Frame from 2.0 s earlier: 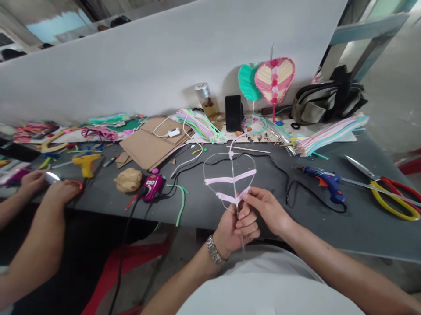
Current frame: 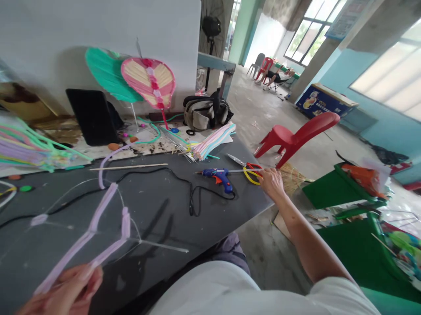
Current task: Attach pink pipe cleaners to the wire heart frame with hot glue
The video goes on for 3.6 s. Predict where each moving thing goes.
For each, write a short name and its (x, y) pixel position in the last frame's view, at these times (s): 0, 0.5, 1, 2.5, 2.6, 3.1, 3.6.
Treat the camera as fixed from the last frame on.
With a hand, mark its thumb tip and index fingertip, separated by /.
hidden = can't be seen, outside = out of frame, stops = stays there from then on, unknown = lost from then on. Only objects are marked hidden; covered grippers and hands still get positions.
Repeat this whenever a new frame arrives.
wire heart frame with pink pipe cleaners: hidden (87, 232) (84, 236) (73, 252) (70, 253) (61, 259) (49, 272)
scissors with red and yellow handles: (249, 169) (238, 190) (212, 237) (148, 297) (146, 299) (138, 307) outside

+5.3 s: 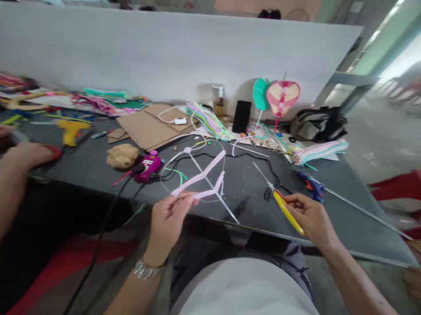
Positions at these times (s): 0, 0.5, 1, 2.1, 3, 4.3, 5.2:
wire heart frame with pink pipe cleaners: (203, 175) (218, 178) (234, 182) (260, 187) (255, 204) (255, 203) (241, 186)
scissors with red and yellow handles: (278, 197) (311, 191) (354, 184) stops

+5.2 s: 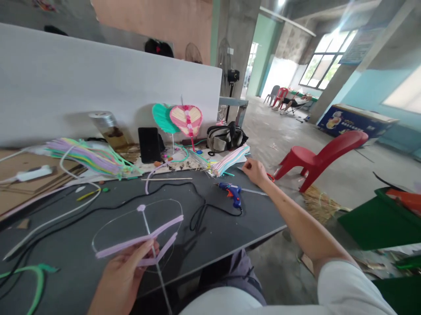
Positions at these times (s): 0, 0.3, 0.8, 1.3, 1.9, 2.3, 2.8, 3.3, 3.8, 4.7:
wire heart frame with pink pipe cleaners: (151, 236) (154, 225) (154, 224) (153, 224) (150, 228) (157, 253) (151, 254) (151, 257) (151, 272) (153, 272)
pink pipe cleaner: hidden hidden hidden hidden (175, 198) (161, 231) (192, 225) (182, 231) (199, 220) (195, 230)
left hand: (156, 242)/(152, 245) (158, 230)/(153, 230) (159, 228)/(154, 229) (158, 228)/(155, 230) (154, 228)/(155, 226) (144, 239)/(156, 235) (120, 257)/(134, 247) (125, 260)/(138, 250) (131, 262)/(139, 256) (147, 266)/(145, 271)
right hand: (243, 169)/(244, 170) (233, 156)/(229, 157) (237, 149)/(235, 149) (228, 152)/(227, 152) (181, 199)/(182, 203) (168, 234)/(163, 240) (192, 227)/(194, 229) (179, 236)/(183, 236) (186, 228)/(192, 226) (175, 231)/(187, 233)

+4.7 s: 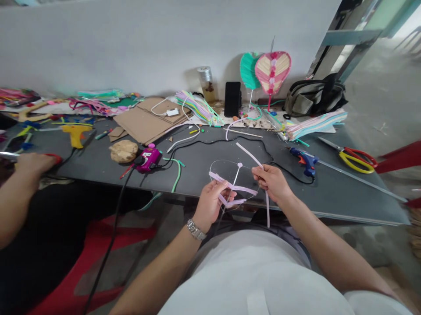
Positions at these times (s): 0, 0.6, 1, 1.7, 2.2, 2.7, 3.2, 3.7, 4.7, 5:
wire heart frame with pink pipe cleaners: (233, 187) (229, 185) (220, 175) (228, 182) stops
pink pipe cleaner: (265, 175) (265, 172) (269, 171) (238, 173) (244, 177) (248, 176) (248, 175) (246, 179) (244, 180) (242, 180)
left hand: (231, 181)/(227, 185) (229, 178)/(227, 181) (208, 167)/(217, 169) (218, 173)/(219, 171) (214, 171)/(217, 169) (215, 171)/(217, 170) (214, 171)/(217, 170) (218, 172)/(219, 170) (211, 169)/(216, 171) (211, 169)/(215, 171)
right hand: (250, 168)/(257, 175) (255, 164)/(256, 171) (264, 165)/(260, 168) (237, 176)/(230, 174) (237, 180)/(231, 176) (242, 180)/(233, 180) (244, 179)/(235, 180) (238, 179)/(230, 180) (241, 181)/(235, 184) (239, 182)/(234, 185)

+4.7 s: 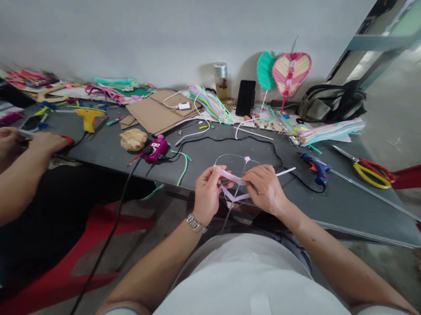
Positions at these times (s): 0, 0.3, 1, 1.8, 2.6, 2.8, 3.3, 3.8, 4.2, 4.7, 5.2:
wire heart frame with pink pipe cleaners: (240, 182) (239, 182) (239, 183) (239, 183) (235, 179) (243, 179) (250, 181) (248, 181) (247, 181) (247, 182) (246, 185)
pink pipe cleaner: (253, 181) (252, 181) (255, 184) (254, 181) (252, 172) (268, 171) (270, 172) (270, 173) (265, 173) (264, 175) (263, 183)
left hand: (222, 167)/(225, 169) (221, 167)/(224, 169) (221, 167)/(224, 171) (220, 167)/(224, 171) (214, 162)/(219, 165) (220, 164)/(224, 166) (228, 168)/(230, 170) (232, 168)/(227, 167) (232, 167)/(230, 172) (232, 168)/(230, 173) (230, 169)/(229, 175)
right hand: (250, 182)/(243, 184) (247, 183)/(242, 185) (247, 181)/(243, 185) (247, 181)/(243, 186) (251, 190)/(255, 194) (249, 187)/(251, 184) (252, 178)/(254, 181) (249, 179)/(252, 180) (248, 180)/(250, 180) (262, 190)/(259, 189) (247, 184)/(249, 188)

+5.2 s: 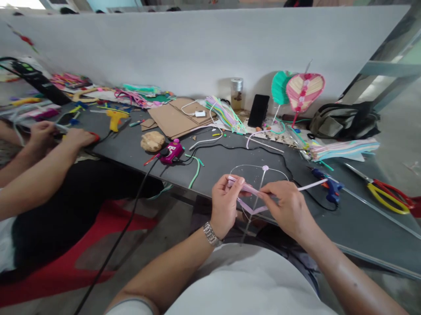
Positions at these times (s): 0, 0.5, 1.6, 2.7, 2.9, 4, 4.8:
wire heart frame with pink pipe cleaners: (259, 194) (257, 192) (267, 188) (266, 194) (268, 195) (273, 204) (274, 206)
pink pipe cleaner: (275, 194) (274, 192) (288, 191) (282, 196) (284, 197) (283, 200) (286, 211)
left hand: (244, 178)/(242, 183) (235, 177)/(235, 181) (249, 169)/(243, 172) (252, 180)/(248, 181) (253, 179)/(254, 180) (271, 185)/(266, 191) (272, 186)/(268, 193)
right hand: (259, 194)/(259, 198) (260, 191)/(260, 198) (269, 186)/(269, 192) (268, 195)/(270, 199) (271, 196)/(271, 200) (262, 178)/(259, 183) (261, 184)/(266, 191)

